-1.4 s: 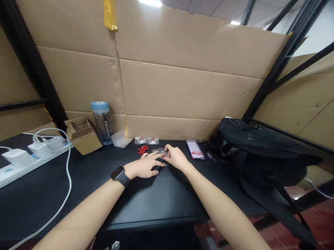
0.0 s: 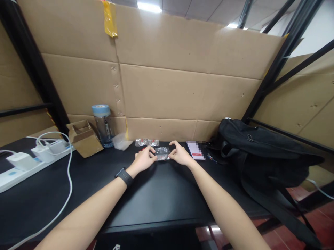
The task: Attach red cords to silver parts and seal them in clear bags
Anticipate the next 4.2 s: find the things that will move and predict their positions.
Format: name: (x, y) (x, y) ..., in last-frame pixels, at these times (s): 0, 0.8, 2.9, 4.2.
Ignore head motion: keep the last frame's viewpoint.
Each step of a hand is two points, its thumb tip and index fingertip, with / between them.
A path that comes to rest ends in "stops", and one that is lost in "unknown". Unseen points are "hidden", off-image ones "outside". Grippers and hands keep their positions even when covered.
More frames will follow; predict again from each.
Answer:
clear bag with silver part inside: (162, 153) (161, 155) (163, 143) (163, 143)
round silver part: hidden hidden (178, 158) (161, 152)
short red cord: hidden hidden (151, 158) (161, 153)
left hand: (156, 158)/(155, 154) (156, 157)/(158, 158) (149, 157)/(148, 160) (159, 152)/(160, 153)
right hand: (169, 157)/(169, 147) (166, 154)/(163, 156) unknown

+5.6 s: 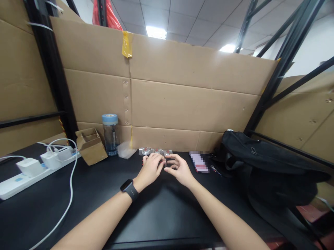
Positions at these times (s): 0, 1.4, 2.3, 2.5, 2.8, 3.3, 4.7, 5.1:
round silver part: (165, 162) (166, 162) (168, 173) stops
round silver part: hidden hidden hidden hidden (183, 168) (183, 169) (166, 161) (167, 163)
short red cord: hidden (164, 162) (169, 171) stops
left hand: (164, 162)/(164, 164) (164, 162)/(166, 162) (167, 180)/(168, 175) (160, 176)/(165, 168) (141, 164)/(144, 163) (147, 165)/(146, 168) (164, 162)/(165, 164) (165, 163)/(165, 164)
right hand: (166, 170)/(168, 158) (166, 170)/(170, 160) (170, 170)/(170, 172) (171, 170)/(171, 171) (184, 174)/(179, 166) (186, 174)/(181, 166) (166, 170)/(168, 158) (169, 164)/(169, 164)

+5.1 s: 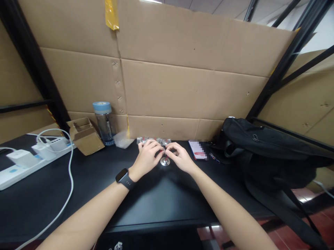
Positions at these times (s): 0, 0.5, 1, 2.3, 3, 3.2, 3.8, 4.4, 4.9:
round silver part: (165, 162) (165, 162) (165, 162) (165, 162) (165, 162) (165, 162) (165, 162) (154, 167) (153, 166)
round silver part: (165, 151) (166, 160) (159, 162) (164, 149) (162, 152) (162, 152) (163, 161) (181, 158) (181, 158)
short red cord: (163, 161) (163, 161) (163, 161) (163, 161) (163, 161) (163, 161) (163, 161) (152, 165) (152, 165)
left hand: (163, 151)/(163, 153) (163, 152)/(162, 153) (159, 158)/(158, 161) (163, 151)/(162, 152) (159, 150)/(159, 151) (151, 147)/(150, 149) (150, 164)/(152, 162) (155, 167)/(154, 162) (140, 153)/(140, 150)
right hand: (166, 153)/(166, 152) (167, 159)/(168, 162) (167, 161)/(164, 157) (167, 150)/(167, 152) (166, 153)/(165, 147) (164, 152)/(163, 148) (167, 161)/(164, 161) (161, 162)/(160, 162) (162, 162)/(159, 162)

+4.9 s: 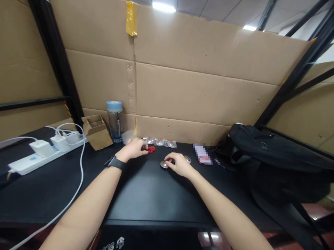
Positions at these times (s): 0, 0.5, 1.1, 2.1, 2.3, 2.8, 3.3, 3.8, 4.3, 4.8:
round silver part: (164, 165) (166, 165) (169, 165) (192, 155) (192, 155) (191, 158) (192, 159) (186, 162) (182, 165) (180, 164)
small clear bag: hidden hidden (133, 139) (171, 154) (171, 154) (171, 159) stops
short red cord: (166, 162) hidden hidden hidden hidden (188, 157) (190, 158) (183, 160) (180, 164) (179, 162)
left hand: (146, 152)/(146, 149) (134, 145)/(133, 142) (132, 138)/(133, 137) (169, 163)/(173, 165) (167, 163)/(174, 166) (170, 167)/(175, 168) (172, 170)/(177, 170) (172, 169)/(176, 168) (171, 170)/(175, 167) (171, 175)/(174, 174)
right hand: (167, 162)/(165, 162) (165, 170)/(162, 165) (168, 171)/(162, 165) (186, 159)/(181, 153) (186, 160)/(180, 154) (185, 166)/(181, 158) (185, 168)/(183, 161) (179, 171)/(180, 165) (176, 174)/(177, 168) (180, 171)/(177, 166)

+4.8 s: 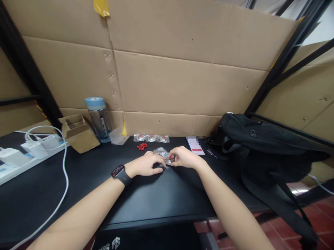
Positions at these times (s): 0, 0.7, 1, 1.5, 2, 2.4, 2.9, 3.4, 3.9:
round silver part: (170, 160) (163, 159) (163, 157) (165, 157) (162, 153) (162, 151) (163, 154) (163, 153) (176, 144)
small clear bag: (162, 155) (162, 157) (162, 157) (164, 158) (162, 153) (162, 151) (162, 155) (162, 153) (176, 144)
short red cord: (170, 157) hidden hidden hidden hidden hidden hidden (166, 151) hidden
left hand: (163, 170)/(167, 169) (159, 171)/(169, 169) (156, 172)/(166, 170) (157, 162)/(160, 156) (158, 152)/(156, 154) (154, 151)/(157, 148) (157, 154)/(159, 152) (158, 159)/(158, 154) (158, 159)/(157, 157)
right hand: (173, 166)/(170, 161) (166, 159)/(166, 149) (165, 154)/(163, 146) (171, 157)/(166, 154) (170, 153)/(169, 154) (168, 150)/(164, 148) (166, 157)/(162, 153) (167, 148)/(165, 149) (182, 142)/(181, 139)

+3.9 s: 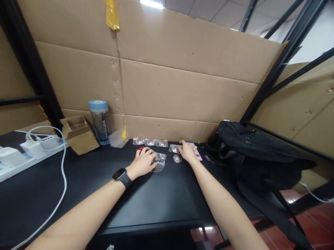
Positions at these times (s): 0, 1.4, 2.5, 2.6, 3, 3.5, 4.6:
round silver part: (177, 158) (177, 157) (175, 152) (173, 150) (163, 150) stops
short red cord: hidden hidden (145, 147) (149, 148) (161, 151) stops
left hand: (156, 163)/(156, 161) (141, 150)/(141, 148) (145, 148)/(145, 150) (150, 149)/(150, 150) (161, 151)/(162, 151) stops
right hand: (180, 147)/(180, 144) (177, 157)/(175, 151) (171, 154)/(171, 146) (169, 153)/(169, 144) (164, 158)/(165, 143) (164, 158)/(165, 143) (162, 157)/(165, 146)

